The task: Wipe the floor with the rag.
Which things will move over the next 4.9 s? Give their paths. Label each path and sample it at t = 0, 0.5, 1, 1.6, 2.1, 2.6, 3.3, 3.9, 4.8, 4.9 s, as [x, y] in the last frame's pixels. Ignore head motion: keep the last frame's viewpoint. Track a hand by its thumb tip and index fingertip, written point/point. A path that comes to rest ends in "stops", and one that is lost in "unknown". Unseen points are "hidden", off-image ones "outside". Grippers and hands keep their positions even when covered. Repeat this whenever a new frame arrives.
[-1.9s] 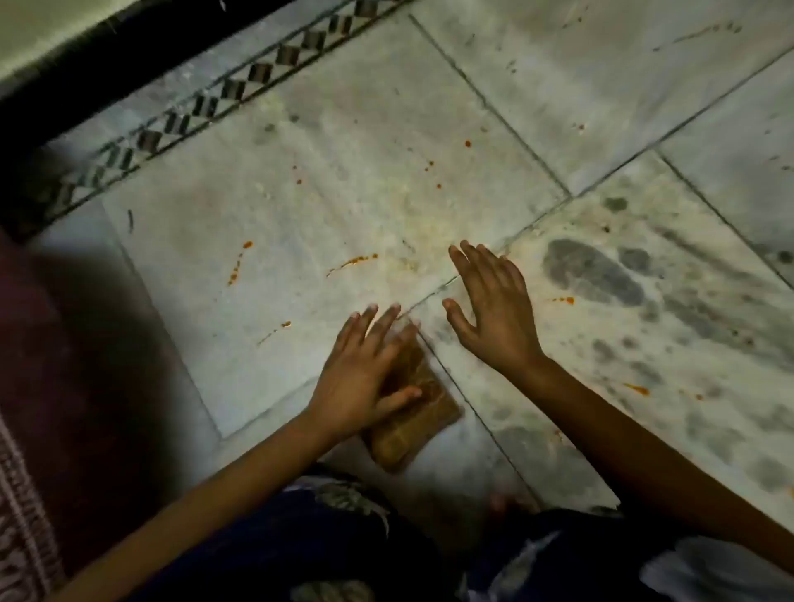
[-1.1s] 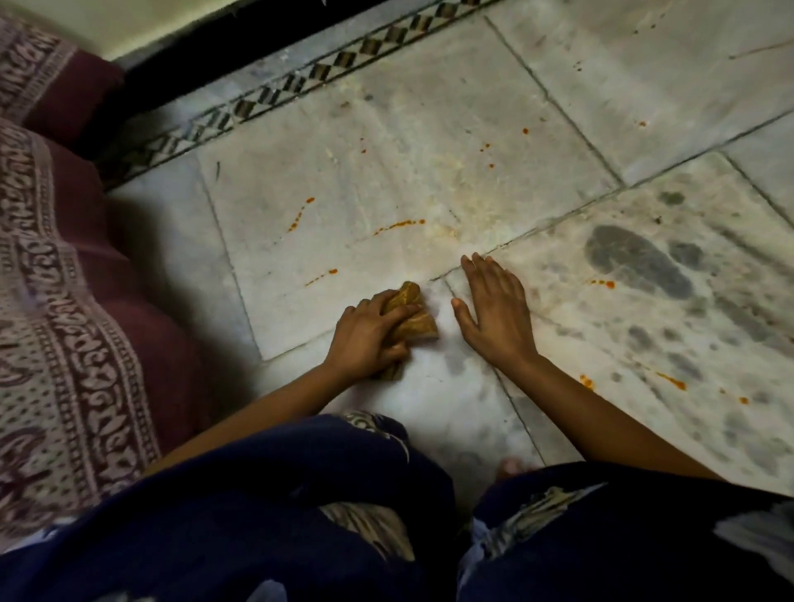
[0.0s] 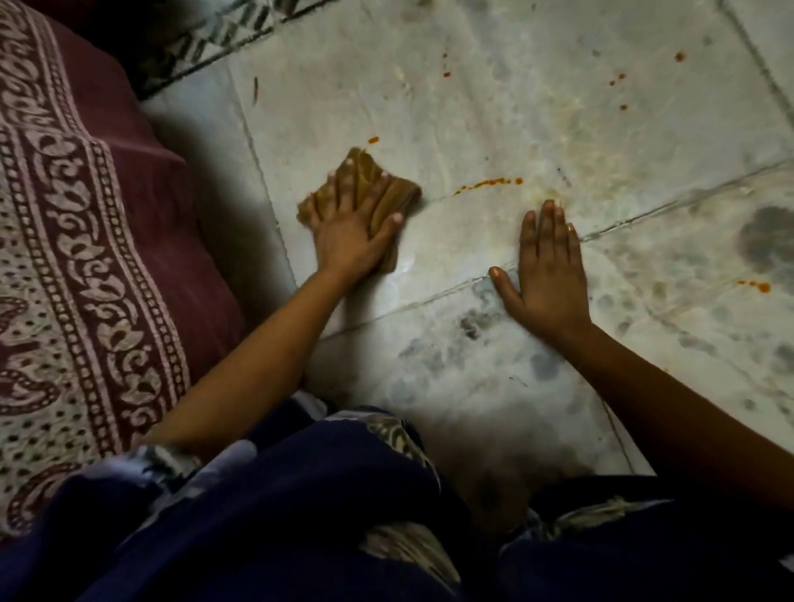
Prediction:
brown patterned rag: [361, 206] [335, 192] [317, 173] [346, 139] [347, 175] [415, 193] [479, 131] [468, 131] [399, 67] [414, 30]
left hand: [396, 216]/[381, 178] [372, 194]/[353, 159] [348, 173]/[328, 138] [376, 140]/[359, 106] [381, 180]/[364, 144] [443, 208]/[438, 167] [515, 157]/[509, 114] [506, 157]/[492, 113] [430, 87]/[417, 49] [454, 49]/[434, 13]
right hand: [493, 262]/[533, 211] [494, 262]/[532, 212] [510, 241]/[550, 190] [511, 240]/[552, 191] [510, 240]/[549, 194] [542, 235]/[585, 189] [546, 235]/[585, 188] [543, 234]/[582, 190] [526, 180]/[549, 133] [525, 179]/[549, 134]

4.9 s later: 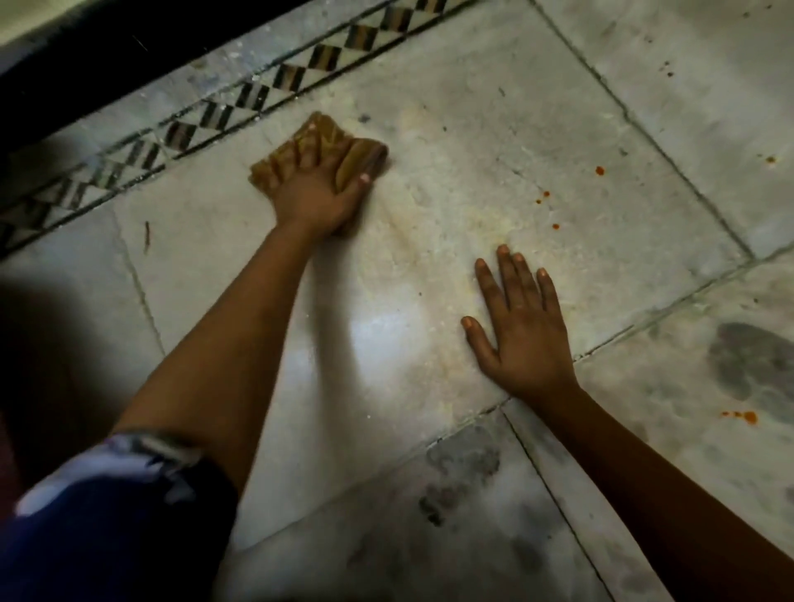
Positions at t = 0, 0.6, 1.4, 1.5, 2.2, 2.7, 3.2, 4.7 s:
brown patterned rag: [320, 164] [314, 144] [526, 211] [502, 213] [510, 206] [506, 232] [605, 164] [521, 105]
left hand: [367, 177]/[342, 139] [360, 146]/[330, 110] [560, 249]/[562, 202] [526, 252]/[532, 205] [553, 240]/[548, 189] [541, 270]/[540, 218] [641, 200]/[630, 156] [561, 140]/[548, 99]
right hand: [467, 313]/[484, 259] [466, 314]/[483, 259] [569, 290]/[617, 245] [572, 290]/[620, 245] [571, 291]/[633, 245] [587, 285]/[636, 243] [617, 272]/[677, 239] [613, 273]/[670, 238]

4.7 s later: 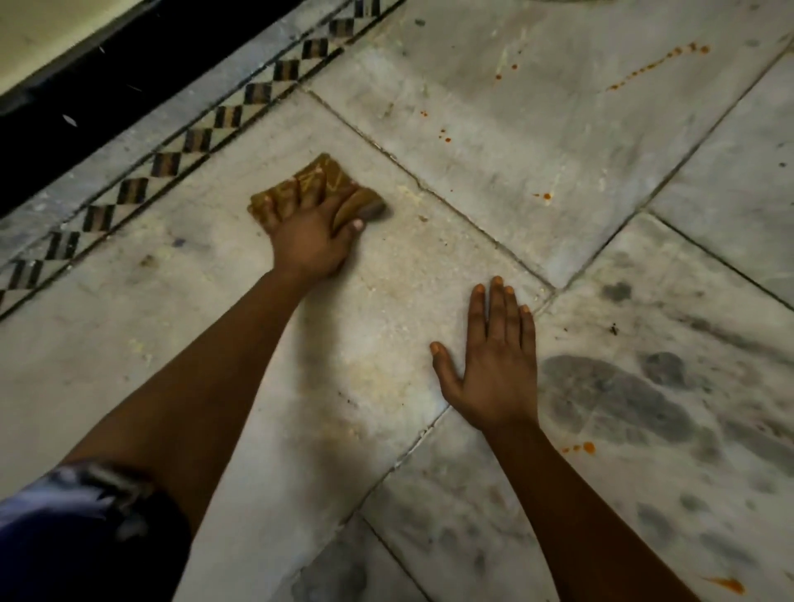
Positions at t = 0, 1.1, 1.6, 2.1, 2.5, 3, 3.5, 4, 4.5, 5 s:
brown patterned rag: [319, 199] [369, 305] [445, 161] [427, 157] [420, 120] [387, 97] [385, 93] [403, 110] [455, 94] [478, 82]
left hand: [363, 222]/[348, 184] [365, 235]/[374, 249] [454, 134]/[437, 104] [464, 186]/[458, 150] [463, 130]/[448, 105] [421, 118]/[407, 91] [419, 109]/[402, 83] [435, 132]/[421, 101] [481, 115]/[476, 86] [502, 110]/[498, 84]
right hand: [437, 337]/[483, 288] [588, 309]/[612, 230] [596, 240]/[628, 178] [544, 241]/[579, 190] [540, 238]/[587, 193] [542, 228]/[603, 196] [541, 228]/[600, 198] [543, 230]/[599, 200] [603, 174]/[652, 148] [595, 176]/[644, 149]

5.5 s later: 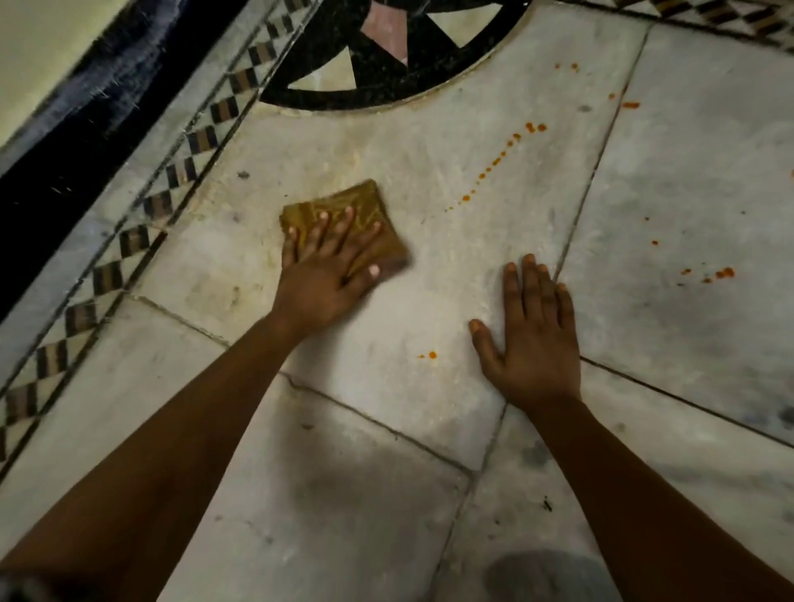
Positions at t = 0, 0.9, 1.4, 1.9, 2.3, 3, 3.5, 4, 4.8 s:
brown patterned rag: [345, 233] [461, 158] [504, 83] [503, 56] [511, 80] [586, 66] [566, 85] [527, 129] [406, 353]
left hand: [375, 261]/[369, 217] [498, 187]/[494, 145] [541, 103]/[530, 74] [556, 73]/[530, 47] [538, 104]/[532, 71] [620, 92]/[623, 65] [593, 116]/[600, 86] [559, 159]/[557, 122] [441, 399]/[449, 345]
right hand: [475, 315]/[516, 265] [546, 258]/[588, 214] [546, 257]/[589, 215] [547, 256]/[589, 212] [545, 256]/[586, 215] [545, 254]/[586, 212] [547, 257]/[587, 214] [545, 262]/[588, 211] [508, 362]/[542, 305]

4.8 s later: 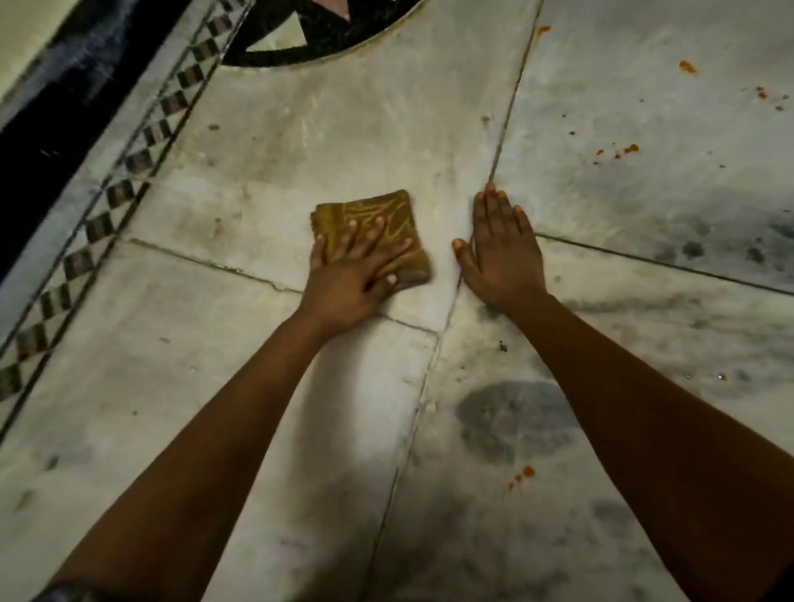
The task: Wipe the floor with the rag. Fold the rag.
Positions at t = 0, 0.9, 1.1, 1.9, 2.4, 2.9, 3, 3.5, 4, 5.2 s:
brown patterned rag: [370, 241] [320, 185] [369, 224] [375, 297] [627, 300] outside outside outside outside outside
left hand: [403, 273]/[407, 235] [365, 177]/[344, 147] [410, 253]/[402, 210] [404, 279]/[397, 248] [673, 240]/[658, 227] outside outside outside outside unknown
right hand: [458, 240]/[483, 194] [454, 240]/[483, 192] [455, 238]/[483, 196] [471, 265]/[494, 222] [735, 326]/[726, 274] outside outside outside outside outside

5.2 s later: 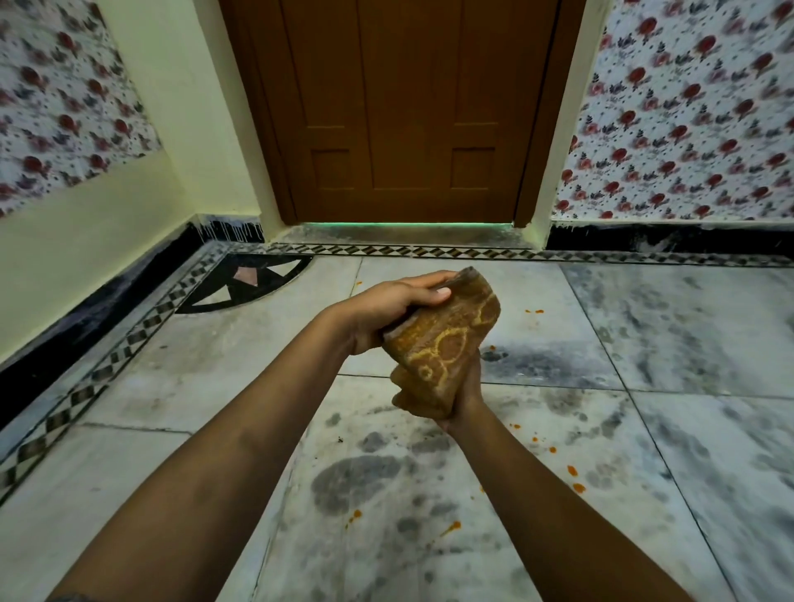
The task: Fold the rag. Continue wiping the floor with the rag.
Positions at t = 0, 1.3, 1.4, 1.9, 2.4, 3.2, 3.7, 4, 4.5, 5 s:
brown patterned rag: [442, 340] [410, 370] [413, 369] [375, 374] [367, 392] [358, 324] [368, 306] [358, 288] [357, 284] [360, 275]
left hand: [448, 292]/[464, 280] [406, 400]/[409, 334] [411, 405]/[410, 336] [356, 361]/[372, 361] [355, 376]/[362, 386] [379, 332]/[366, 314] [384, 316]/[377, 299] [375, 291]/[363, 278] [375, 286]/[361, 274] [381, 278]/[364, 265]
right hand: [474, 331]/[411, 345] [439, 340]/[394, 350] [440, 337]/[392, 350] [414, 358]/[410, 382] [400, 379]/[397, 386] [433, 336]/[455, 321] stops

